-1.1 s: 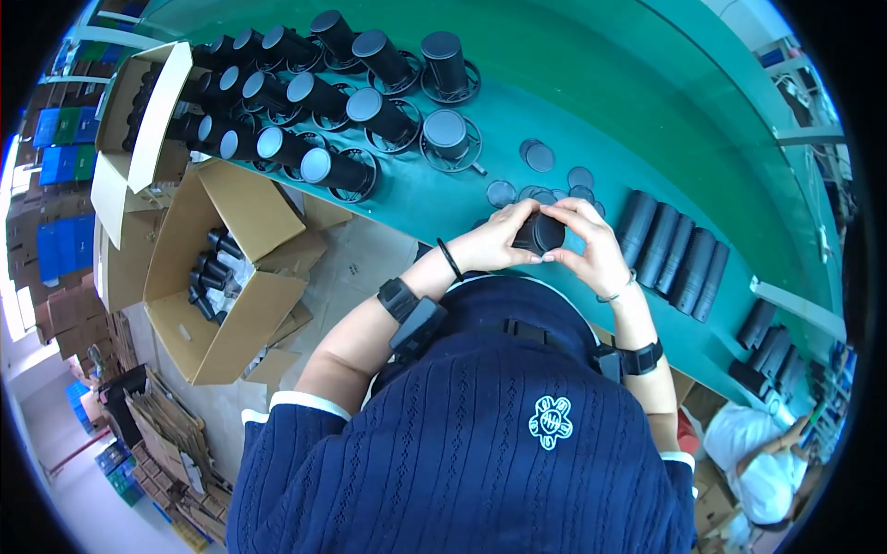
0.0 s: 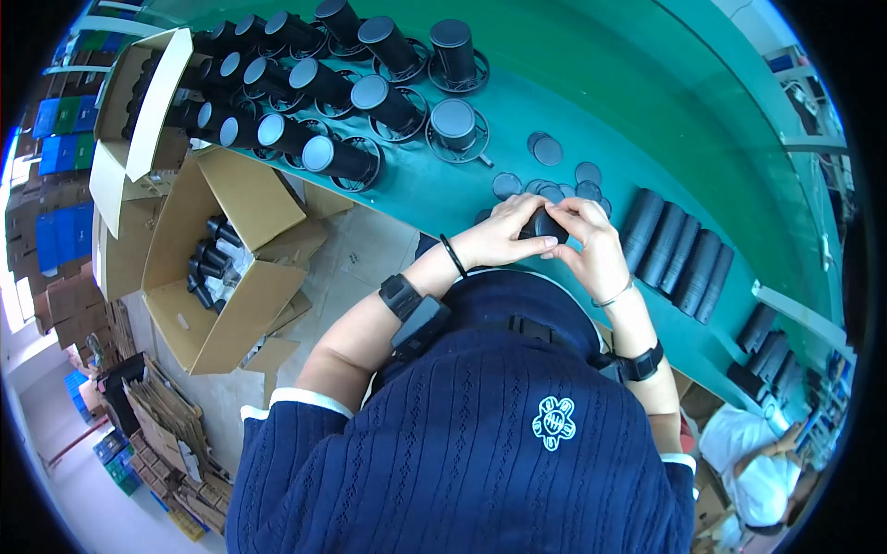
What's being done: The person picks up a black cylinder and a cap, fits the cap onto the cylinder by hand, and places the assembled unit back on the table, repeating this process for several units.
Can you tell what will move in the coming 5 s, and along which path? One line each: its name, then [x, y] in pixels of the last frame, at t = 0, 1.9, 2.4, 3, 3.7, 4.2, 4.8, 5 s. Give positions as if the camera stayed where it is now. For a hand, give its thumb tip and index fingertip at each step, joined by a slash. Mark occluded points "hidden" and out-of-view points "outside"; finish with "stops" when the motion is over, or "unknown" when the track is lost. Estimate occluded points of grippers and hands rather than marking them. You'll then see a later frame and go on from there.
black cylinder: [541, 227] [740, 309] [735, 323] [738, 330] stops
black cylinder: hidden hidden hidden [744, 294] [513, 230] [525, 235] [529, 231] [549, 226]
round black cap: hidden hidden hidden hidden [581, 190] [525, 221] [510, 211] [501, 174]
left hand: [553, 248]/[550, 207] [569, 194]/[581, 185] [546, 188]/[553, 182] [588, 218]/[598, 203] [520, 236]/[512, 182] [522, 251]/[532, 195] [517, 237]/[530, 191] [486, 189]/[513, 164]
right hand: [549, 255]/[551, 208] [716, 313]/[729, 317] [721, 329]/[730, 343] [705, 289]/[724, 271] [581, 205]/[590, 178] [550, 213]/[538, 196] [548, 252]/[544, 199] [541, 265]/[544, 201]

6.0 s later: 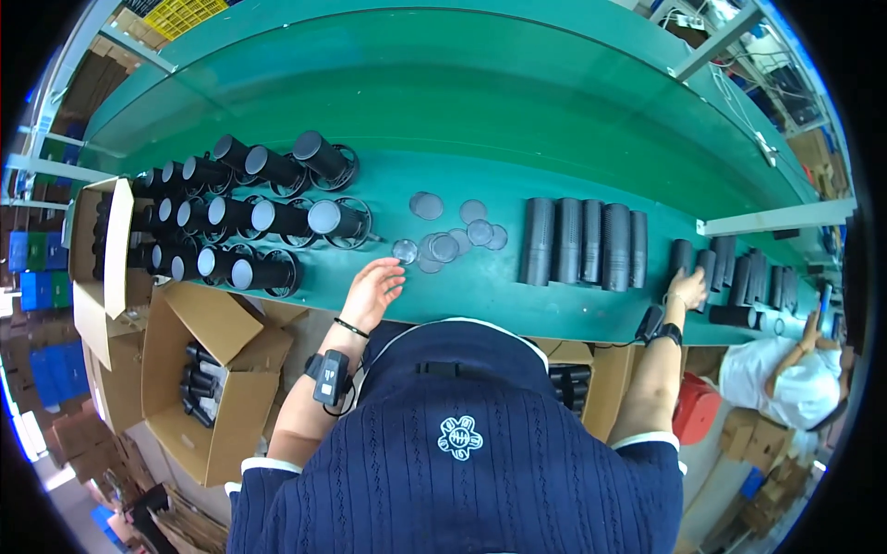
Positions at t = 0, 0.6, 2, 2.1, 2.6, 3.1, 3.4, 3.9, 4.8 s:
black cylinder: [681, 263] [660, 265] stops
black cylinder: [638, 249] [481, 263] [471, 285] [470, 286] [437, 274] [434, 276] [469, 260] [533, 221] [536, 231]
left hand: [389, 267]/[397, 260] [479, 274]/[475, 238] [476, 308]/[475, 259] [474, 311]/[476, 261] [454, 295]/[444, 248] [439, 270]/[444, 245] [442, 241]/[449, 222] [422, 495]/[460, 468] [471, 287]/[466, 241]
right hand: [679, 265]/[698, 262] [487, 286]/[503, 230] [476, 312]/[478, 254] [470, 314]/[476, 256] [454, 286]/[449, 249] [454, 271]/[448, 246] [475, 296]/[488, 241] [523, 249]/[552, 215] [488, 273]/[487, 241]

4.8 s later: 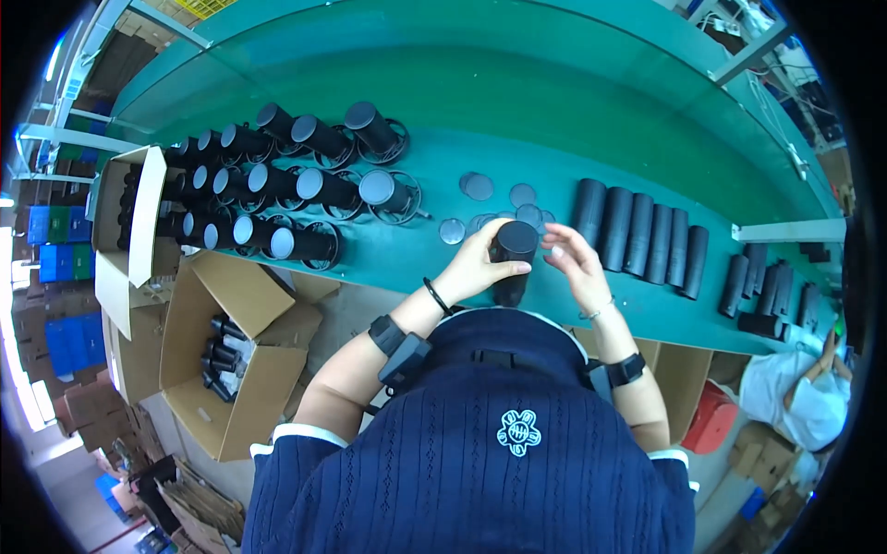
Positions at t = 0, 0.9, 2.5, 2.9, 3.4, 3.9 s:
black cylinder: [513, 260] [502, 257] [663, 240] [549, 261] [524, 271] [527, 257]
left hand: [527, 270]/[523, 223] [517, 270]/[508, 230] [575, 244]/[579, 223] [554, 292]/[554, 238] [532, 299]/[529, 243] [530, 279]/[534, 234]
right hand: [544, 256]/[544, 225] [522, 247]/[512, 225] [665, 254]/[690, 218] [573, 264]/[565, 237] [537, 279]/[534, 245] [521, 278]/[534, 228]

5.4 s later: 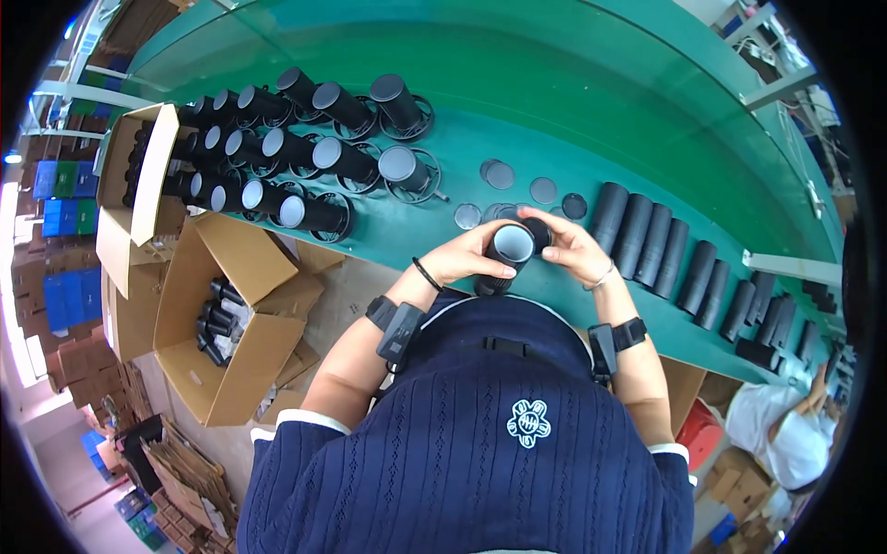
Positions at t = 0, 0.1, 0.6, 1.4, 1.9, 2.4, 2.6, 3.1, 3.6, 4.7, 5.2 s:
black cylinder: [504, 259] [506, 258] [483, 246] [488, 248] [493, 252] [492, 253] [493, 253] [492, 257] [486, 260] [731, 306] [737, 308]
round black cap: [536, 234] [536, 233] [564, 235] [505, 242] [511, 246] [510, 248] [513, 248] [511, 251] [496, 259] hidden hidden
left hand: [515, 275]/[527, 230] [517, 273]/[527, 224] [500, 258]/[496, 213] [505, 275]/[503, 224] [517, 278]/[508, 226] [513, 264]/[507, 231] [513, 265]/[507, 232] [513, 266]/[507, 234] [508, 272]/[500, 223] [517, 225]/[525, 221] [527, 223]/[532, 219]
right hand: [541, 250]/[527, 213] [544, 252]/[528, 208] [590, 240]/[558, 207] [510, 269]/[498, 225] [518, 270]/[508, 230] [513, 273]/[505, 235] [513, 274]/[507, 236] [512, 276]/[504, 238] [498, 257]/[488, 240] [718, 319]/[736, 320] [711, 309]/[736, 298]

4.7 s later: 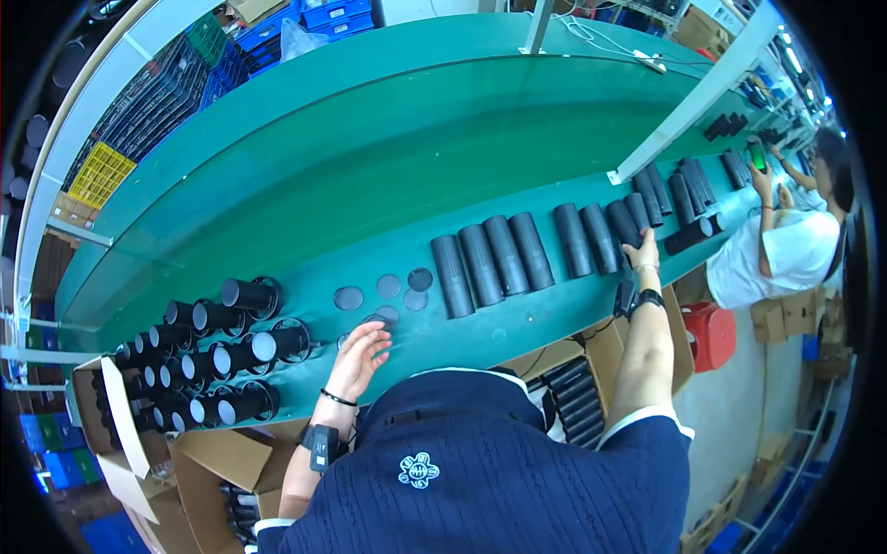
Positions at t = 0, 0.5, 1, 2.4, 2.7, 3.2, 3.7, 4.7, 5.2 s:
black cylinder: [600, 238] [615, 226] [607, 238] [600, 236] stops
black cylinder: [532, 251] [532, 251] [532, 251] [535, 248] [475, 289] [408, 332] [391, 337] [547, 233] [521, 258]
black cylinder: [506, 255] [506, 255] [506, 255] [506, 255] [506, 255] [506, 255] [506, 255] [506, 255] [482, 267]
left hand: [372, 333]/[380, 324] [379, 325]/[385, 318] [381, 323]/[387, 317] [373, 318]/[381, 307] [446, 322]/[441, 275] [433, 351]/[409, 307] [417, 352]/[392, 315] [394, 331]/[397, 322] [424, 318]/[418, 292]
right hand: [625, 245]/[643, 229] [607, 247]/[622, 217] [599, 265]/[607, 223] [529, 247]/[548, 219] [492, 310]/[485, 260] [428, 318]/[414, 307] [419, 320]/[405, 307] [542, 252]/[558, 229] [494, 290]/[494, 247]

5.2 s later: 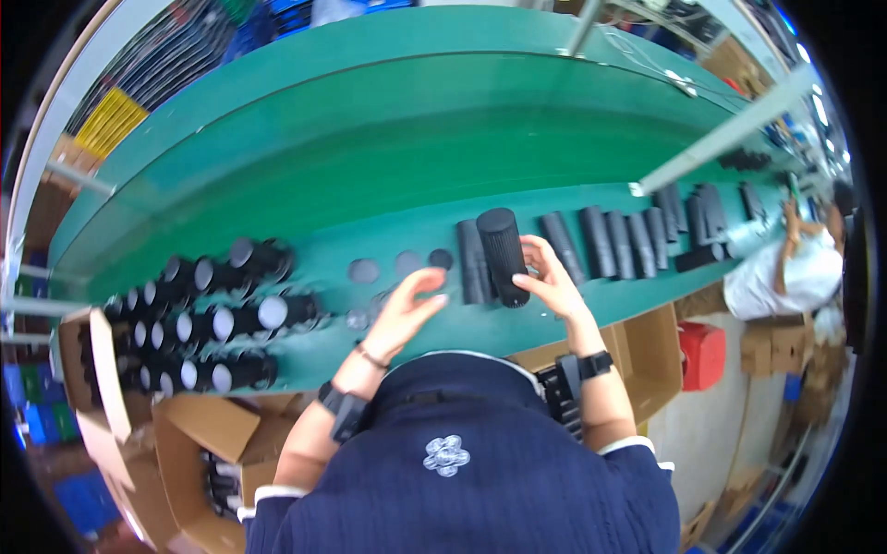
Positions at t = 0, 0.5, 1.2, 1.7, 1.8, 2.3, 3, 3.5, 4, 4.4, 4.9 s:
black cylinder: [504, 256] [433, 312] [423, 306] [434, 314] [425, 315] [569, 214] [569, 242] stops
black cylinder: [501, 250] [501, 250] [501, 250] [501, 250] [501, 250] [501, 250] [500, 255] [427, 314] [412, 321] [409, 333] [411, 330]
left hand: [444, 301]/[439, 273] [439, 331]/[431, 287] [438, 329]/[416, 287] [442, 331]/[427, 294] [435, 331]/[417, 294] [415, 306]/[413, 289] [418, 305]/[422, 299] [454, 335]/[437, 285] [440, 326]/[425, 289] [434, 351]/[422, 299] [440, 347]/[422, 301]
right hand: [515, 280]/[519, 238] [453, 301]/[440, 287] [431, 329]/[424, 279] [431, 338]/[425, 292] [427, 342]/[420, 289] [554, 249]/[584, 217] [495, 270]/[521, 236] [468, 304]/[454, 281] [434, 303]/[424, 287] [429, 346]/[418, 303] [428, 347]/[420, 303]

